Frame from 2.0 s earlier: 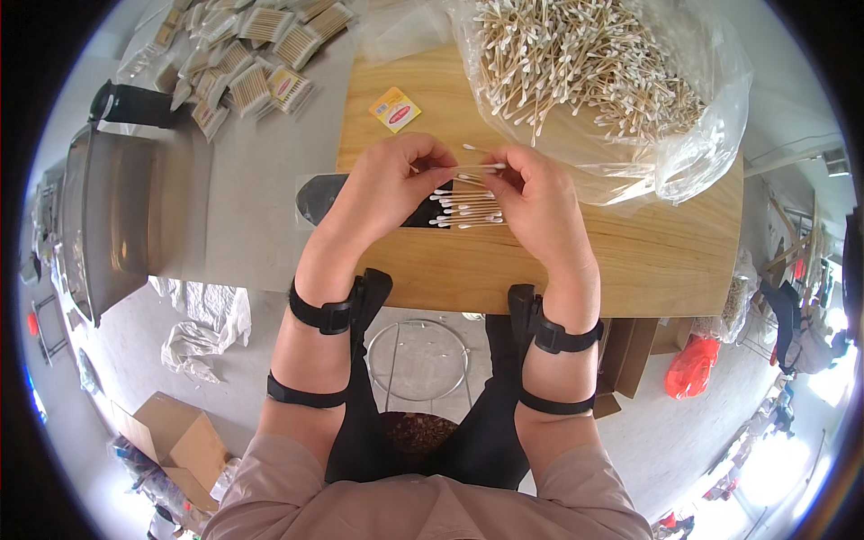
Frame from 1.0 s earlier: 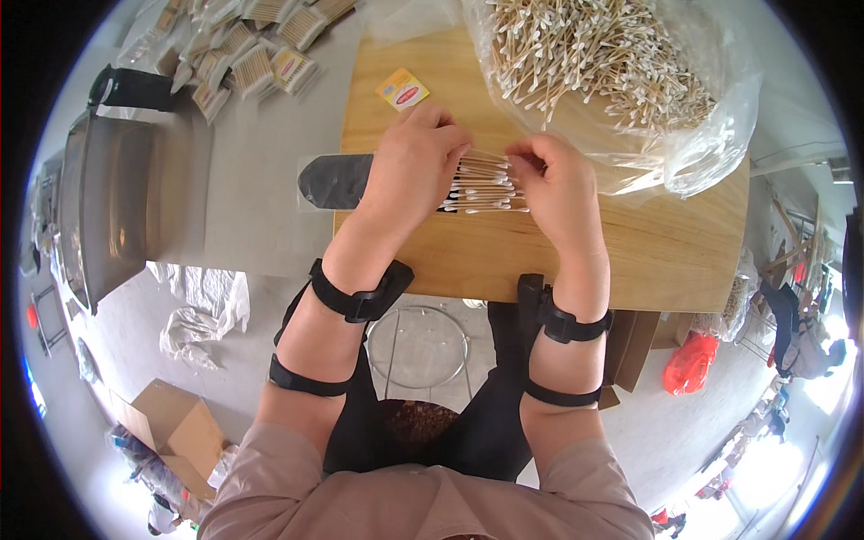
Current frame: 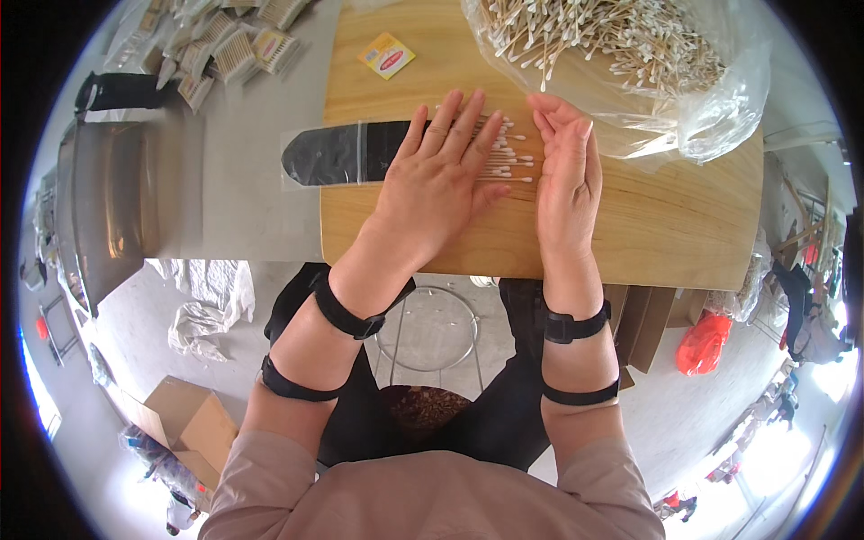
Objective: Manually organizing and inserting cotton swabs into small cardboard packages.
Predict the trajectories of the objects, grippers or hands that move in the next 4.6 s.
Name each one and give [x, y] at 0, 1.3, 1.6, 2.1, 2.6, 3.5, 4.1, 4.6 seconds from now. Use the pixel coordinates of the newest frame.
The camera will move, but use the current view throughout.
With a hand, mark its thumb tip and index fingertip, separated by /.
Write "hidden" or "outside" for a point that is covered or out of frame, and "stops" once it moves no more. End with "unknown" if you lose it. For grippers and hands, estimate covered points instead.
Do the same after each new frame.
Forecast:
row of cotton swabs: [494, 151] [466, 147] [467, 144] [467, 150] [456, 153] stops
left hand: [503, 182]/[497, 110] [493, 172]/[480, 98] [492, 179]/[482, 105] [489, 163]/[470, 102] [404, 90]/[436, 77] [404, 97]/[471, 67] [392, 100]/[450, 68] [390, 100]/[454, 67]
right hand: [588, 124]/[538, 99] [596, 118]/[545, 81] [593, 120]/[544, 85] [587, 118]/[538, 90] [545, 107]/[500, 80] [594, 116]/[542, 76] [500, 166]/[492, 185] [503, 164]/[495, 184]

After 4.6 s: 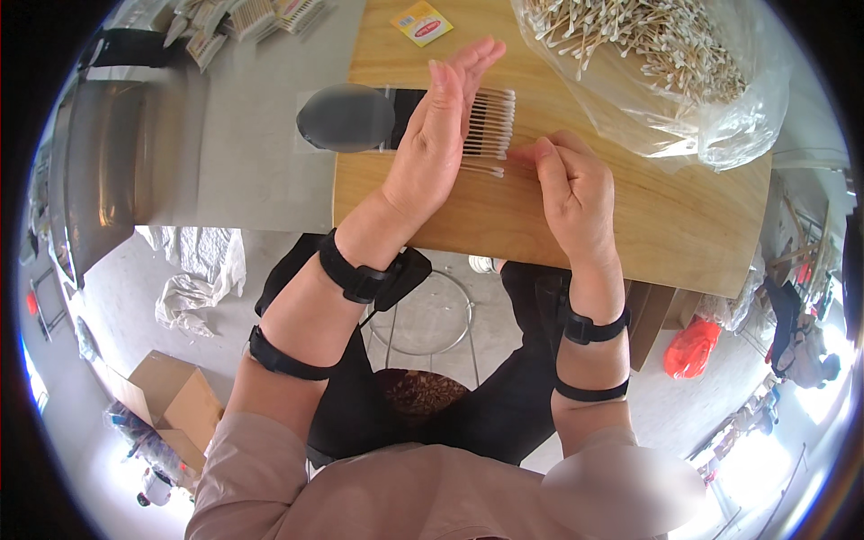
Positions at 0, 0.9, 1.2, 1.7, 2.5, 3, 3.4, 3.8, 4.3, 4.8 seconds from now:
row of cotton swabs: [485, 126] [486, 132] [486, 133] [485, 132] [487, 135] [483, 139] [483, 141] [483, 143] [480, 142] [468, 124]
small bunch of cotton swabs: hidden hidden hidden hidden [492, 98] [492, 100] [501, 94] [509, 89] [540, 60] [540, 60]
right hand: [532, 147]/[520, 165] [536, 133]/[520, 144] [537, 129]/[520, 140] [544, 118]/[522, 123] [527, 111]/[517, 114] [515, 113]/[510, 114] unknown

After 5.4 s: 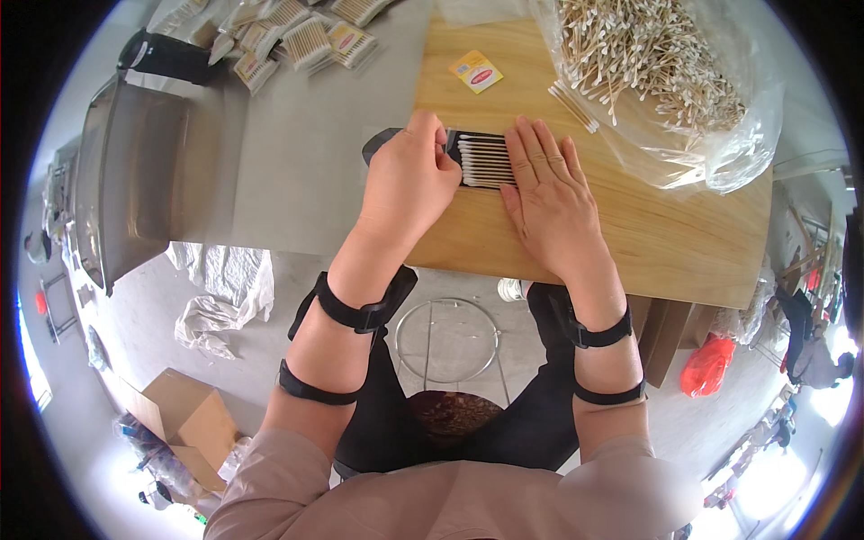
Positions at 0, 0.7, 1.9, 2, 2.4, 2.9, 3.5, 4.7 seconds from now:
row of cotton swabs: [486, 160] [457, 155] [466, 158] [465, 158] [465, 157] [466, 157] [466, 157] [445, 158]
left hand: [440, 158]/[432, 143] [439, 154]/[429, 139] [445, 139]/[440, 96] [451, 143]/[444, 97] [448, 143]/[440, 97] [446, 140]/[445, 93] [457, 151]/[443, 99] [379, 120]/[410, 78]

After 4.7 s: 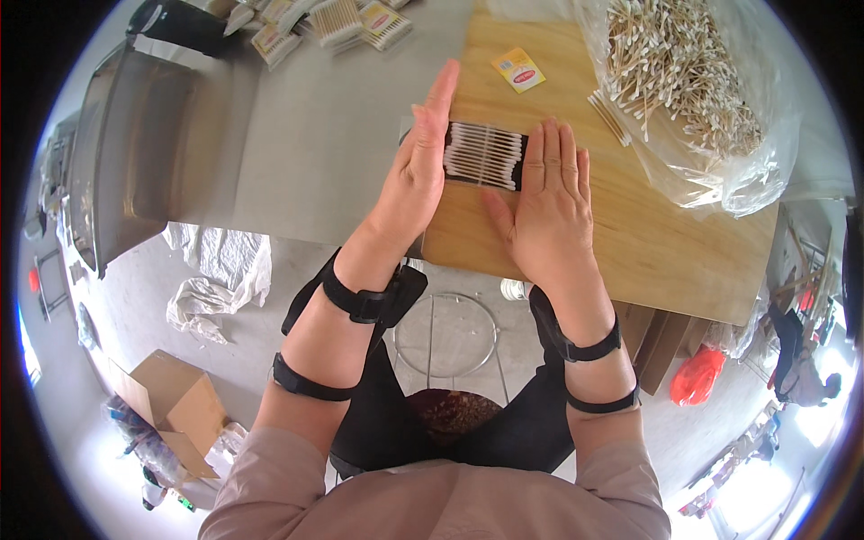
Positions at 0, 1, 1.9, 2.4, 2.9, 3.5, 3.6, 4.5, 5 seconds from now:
row of cotton swabs: [482, 155] [474, 155] [467, 151] [457, 150] stops
yellow label card: [518, 70] [518, 70] [518, 70] [518, 70] [533, 75] [557, 75] [562, 76] [523, 157] [503, 162]
left hand: [425, 108]/[452, 68] [385, 100]/[443, 66] [381, 95]/[440, 63] [415, 99]/[463, 74] [407, 93]/[456, 70] [399, 92]/[450, 71] [398, 91]/[451, 70] [383, 86]/[441, 67] [386, 92]/[445, 68]
right hand: [487, 190]/[536, 131] [467, 194]/[529, 132] [463, 199]/[526, 136] [516, 167]/[559, 113] [531, 86]/[562, 86] [553, 81]/[560, 83] [556, 82]/[564, 80] [527, 150]/[538, 142] [518, 162]/[517, 146]

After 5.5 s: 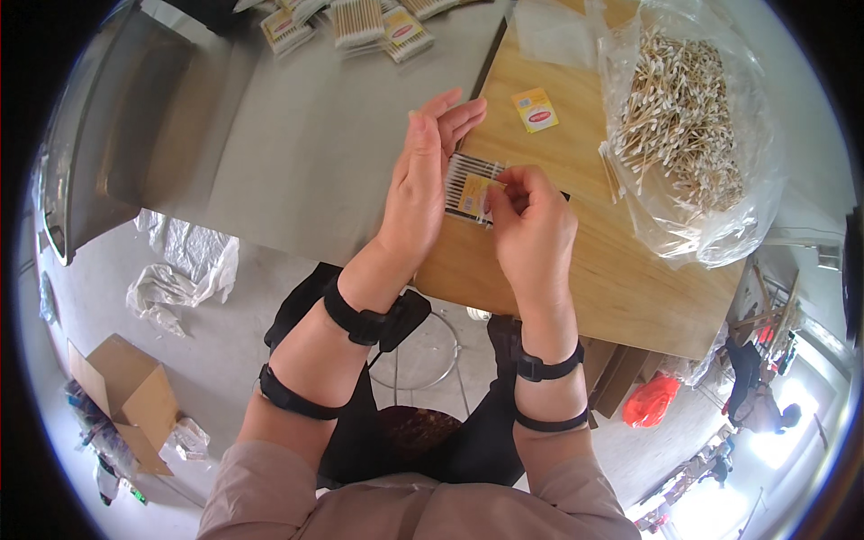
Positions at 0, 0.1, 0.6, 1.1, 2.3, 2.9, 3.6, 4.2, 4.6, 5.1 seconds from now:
row of cotton swabs: [470, 188] [470, 188] [470, 188] [475, 189] [473, 190] [471, 188] [450, 183] stops
small bunch of cotton swabs: [610, 171] [610, 171] [610, 171] [610, 171] [610, 171] [610, 171] [599, 160] [592, 161] [564, 194] [563, 217]
left hand: [405, 112]/[464, 93] [403, 112]/[462, 93] [407, 110]/[464, 93] [406, 111]/[466, 91] [406, 112]/[461, 90] [408, 108]/[455, 89] [511, 121]/[556, 125] [509, 124]/[553, 130] [511, 123]/[553, 129] [526, 136]/[564, 146]
right hand: [498, 193]/[504, 181] [505, 190]/[509, 180] [497, 187]/[506, 181] [510, 207]/[518, 168] [462, 243]/[511, 172] [469, 232]/[520, 173] [593, 182]/[598, 151] [585, 183]/[597, 151] [576, 222]/[570, 188] [580, 240]/[577, 214]

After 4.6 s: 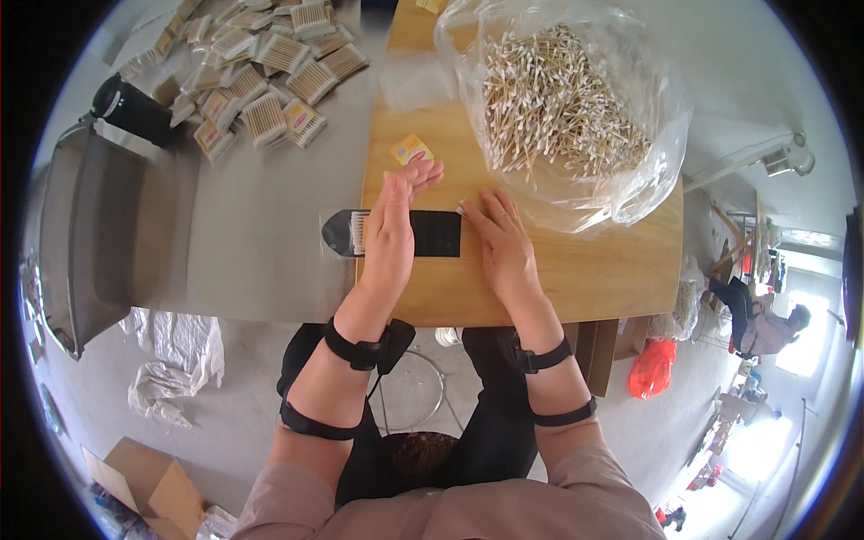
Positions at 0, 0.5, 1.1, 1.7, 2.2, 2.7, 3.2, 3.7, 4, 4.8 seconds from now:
small bunch of cotton swabs: [467, 212] [470, 231] [459, 246] [459, 246] [459, 246] [459, 246] [472, 248] [473, 247] [472, 253] [464, 254]
pair of cotton swabs: hidden hidden [515, 178] [467, 226] [467, 231] [460, 230] [477, 232] [476, 240] [476, 246] [465, 246]
loose handful of cotton swabs: hidden hidden hidden hidden hidden hidden hidden [535, 165] [516, 185] [473, 211]
left hand: [388, 174]/[432, 164] [403, 180]/[447, 173] [417, 184]/[454, 185] [416, 191]/[447, 180] [424, 199]/[452, 183] [437, 205]/[450, 182] [467, 274]/[476, 216] [469, 262]/[464, 235] [457, 244]/[455, 241] [443, 223]/[445, 195]
right hand: [489, 231]/[472, 204] [495, 246]/[483, 225] [522, 194]/[524, 173] [488, 228]/[487, 214] [491, 233]/[492, 226] [489, 231]/[487, 227] [509, 195]/[521, 162] [526, 197]/[531, 184] [531, 204]/[534, 202] [494, 211]/[495, 204]

